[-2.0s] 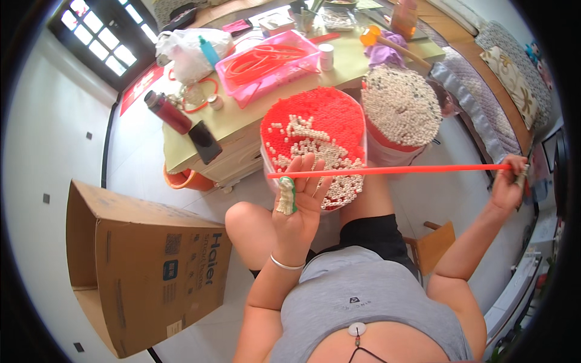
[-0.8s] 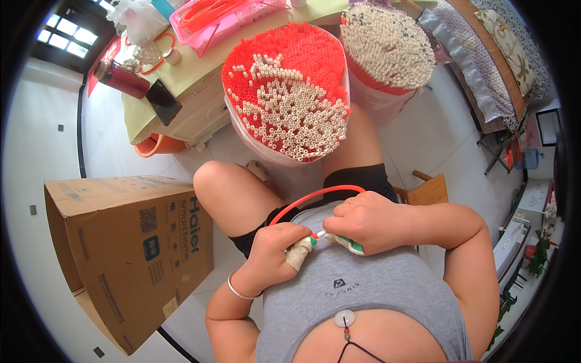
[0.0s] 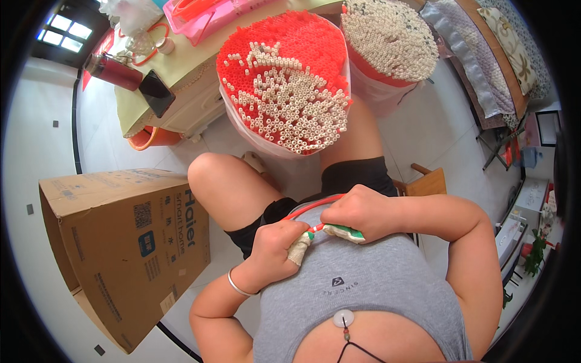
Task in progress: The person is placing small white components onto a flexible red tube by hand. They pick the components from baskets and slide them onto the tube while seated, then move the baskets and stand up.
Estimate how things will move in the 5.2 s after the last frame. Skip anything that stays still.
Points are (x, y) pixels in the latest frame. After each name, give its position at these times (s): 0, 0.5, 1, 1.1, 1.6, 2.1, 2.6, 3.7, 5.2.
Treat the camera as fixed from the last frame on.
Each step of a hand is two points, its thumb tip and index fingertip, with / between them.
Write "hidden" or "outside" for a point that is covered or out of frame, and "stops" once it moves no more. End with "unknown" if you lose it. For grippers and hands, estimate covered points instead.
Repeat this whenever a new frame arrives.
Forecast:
red flexible tube with white connector: (315, 203) (189, 175) hidden hidden hidden hidden hidden hidden hidden
red flexible tube with white connector: hidden hidden hidden hidden (476, 109) (362, 128) (337, 145) (316, 196) (32, 247)
left hand: (305, 241)/(310, 229) (178, 256)/(170, 237) (65, 252)/(62, 244) (91, 235)/(89, 222) (307, 166)/(318, 150) (234, 153)/(249, 117) (194, 178)/(207, 168) (308, 244)/(313, 233) (47, 265)/(52, 269)
right hand: (340, 233)/(336, 224) (353, 148)/(347, 125) (378, 81)/(385, 76) (381, 78)/(386, 74) unknown

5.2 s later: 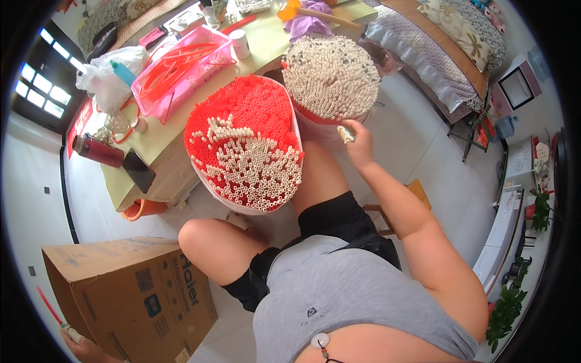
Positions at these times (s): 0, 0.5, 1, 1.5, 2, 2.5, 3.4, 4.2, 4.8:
red flexible tube with white connector: hidden (335, 114) (400, 144) (282, 177) (291, 232) (282, 237) (285, 247) (239, 232) hidden
left hand: (64, 322)/(69, 326) (139, 278)/(133, 265) (270, 207)/(281, 184) (168, 232)/(166, 213) (198, 299)/(220, 297) (287, 278)/(285, 272) (288, 280)/(289, 270) (229, 290)/(223, 273) (88, 310)/(78, 298)
right hand: (338, 131)/(339, 123) (343, 114)/(344, 108) unknown

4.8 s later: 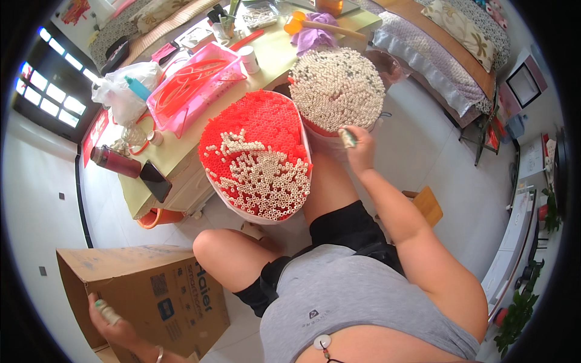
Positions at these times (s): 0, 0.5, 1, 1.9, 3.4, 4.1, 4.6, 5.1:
red flexible tube with white connector: hidden (396, 147) (297, 183) (292, 243) (67, 309) hidden hidden hidden
red flexible tube with white connector: hidden hidden hidden hidden hidden (378, 124) (356, 172) (298, 214)
left hand: (102, 307)/(93, 295) (287, 217)/(297, 195) (192, 232)/(196, 210) (296, 289)/(298, 281) (79, 324)/(74, 320) (236, 252)/(236, 241) (257, 205)/(270, 181) (182, 245)/(191, 238)
right hand: (344, 131)/(348, 126) (555, 146)/(555, 132) (432, 116)/(430, 112) (329, 278)/(322, 272) (346, 142)/(350, 137) (435, 108)/(427, 98) (504, 128)/(504, 128) (412, 122)/(411, 123)

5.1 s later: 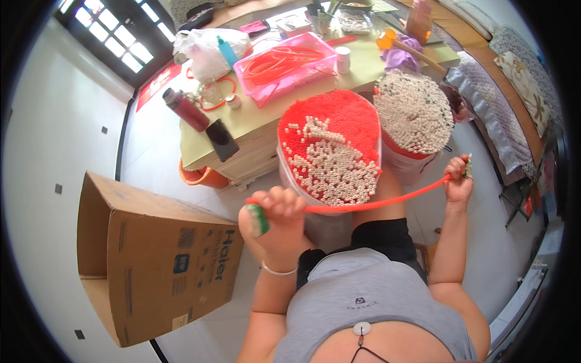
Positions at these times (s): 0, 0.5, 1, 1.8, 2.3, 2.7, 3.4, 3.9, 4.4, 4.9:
red flexible tube with white connector: (361, 207) (344, 230) (344, 240) (343, 251) (325, 229) (91, 250) hidden hidden hidden hidden
red flexible tube with white connector: hidden hidden hidden hidden hidden hidden hidden (414, 147) (446, 151) (369, 178)
left hand: (251, 201)/(264, 196) (334, 281)/(334, 275) (334, 279)/(338, 271) (333, 282)/(339, 273) (293, 272)/(296, 257) (80, 252)/(74, 244) (309, 219)/(311, 207) (322, 230)/(321, 220) (339, 210)/(350, 188) (263, 199)/(271, 177)
right hand: (468, 159)/(467, 160) (372, 274)/(372, 265) (365, 276)/(363, 267) (364, 278)/(359, 269) (366, 236)/(361, 222) (406, 156)/(410, 151) (402, 156)/(408, 150) (428, 145)/(427, 140) unknown

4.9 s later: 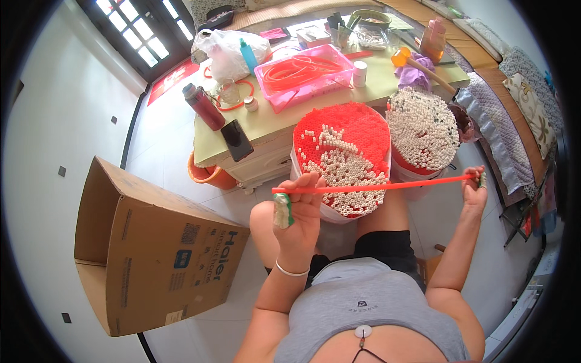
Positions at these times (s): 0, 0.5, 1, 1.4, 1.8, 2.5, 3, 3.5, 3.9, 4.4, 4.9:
red flexible tube with white connector: (379, 187) (362, 234) (347, 237) (352, 241) (347, 254) (176, 193) hidden hidden hidden hidden hidden
red flexible tube with white connector: hidden hidden hidden hidden hidden hidden hidden hidden (376, 191) (357, 191) (369, 233)
left hand: (283, 196)/(292, 176) (295, 292)/(304, 289) (339, 280)/(341, 274) (340, 281)/(347, 272) (336, 283)/(342, 274) (170, 247)/(173, 242) (170, 228)/(168, 212) (363, 229)/(369, 213) (282, 200)/(295, 174) (258, 214)/(266, 184) (309, 290)/(319, 291)
right hand: (483, 171)/(482, 165) (434, 247)/(425, 252) (366, 278)/(364, 270) (366, 281)/(365, 271) (365, 280)/(362, 272) (397, 195)/(401, 182) (415, 167)/(418, 163) unknown

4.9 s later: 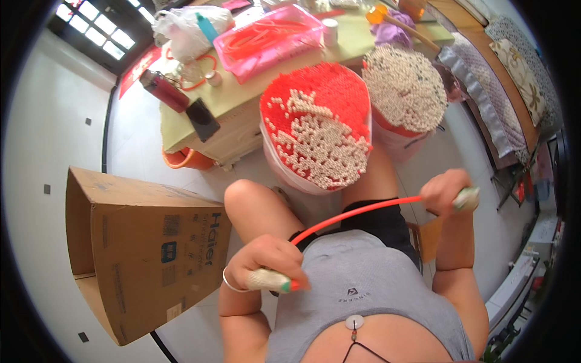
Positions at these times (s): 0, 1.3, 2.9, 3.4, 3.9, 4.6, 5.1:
red flexible tube with white connector: (352, 213) (336, 234) hidden hidden hidden hidden hidden
red flexible tube with white connector: hidden hidden hidden (356, 180) (335, 219) (336, 219) (334, 226)
left hand: (287, 284)/(300, 281) (324, 261)/(331, 249) (345, 182)/(359, 169) (235, 183)/(249, 176) (325, 258)/(325, 252) (326, 262)/(332, 250) (324, 262)/(332, 248)
right hand: (460, 206)/(445, 210) (353, 257)/(353, 247) unknown

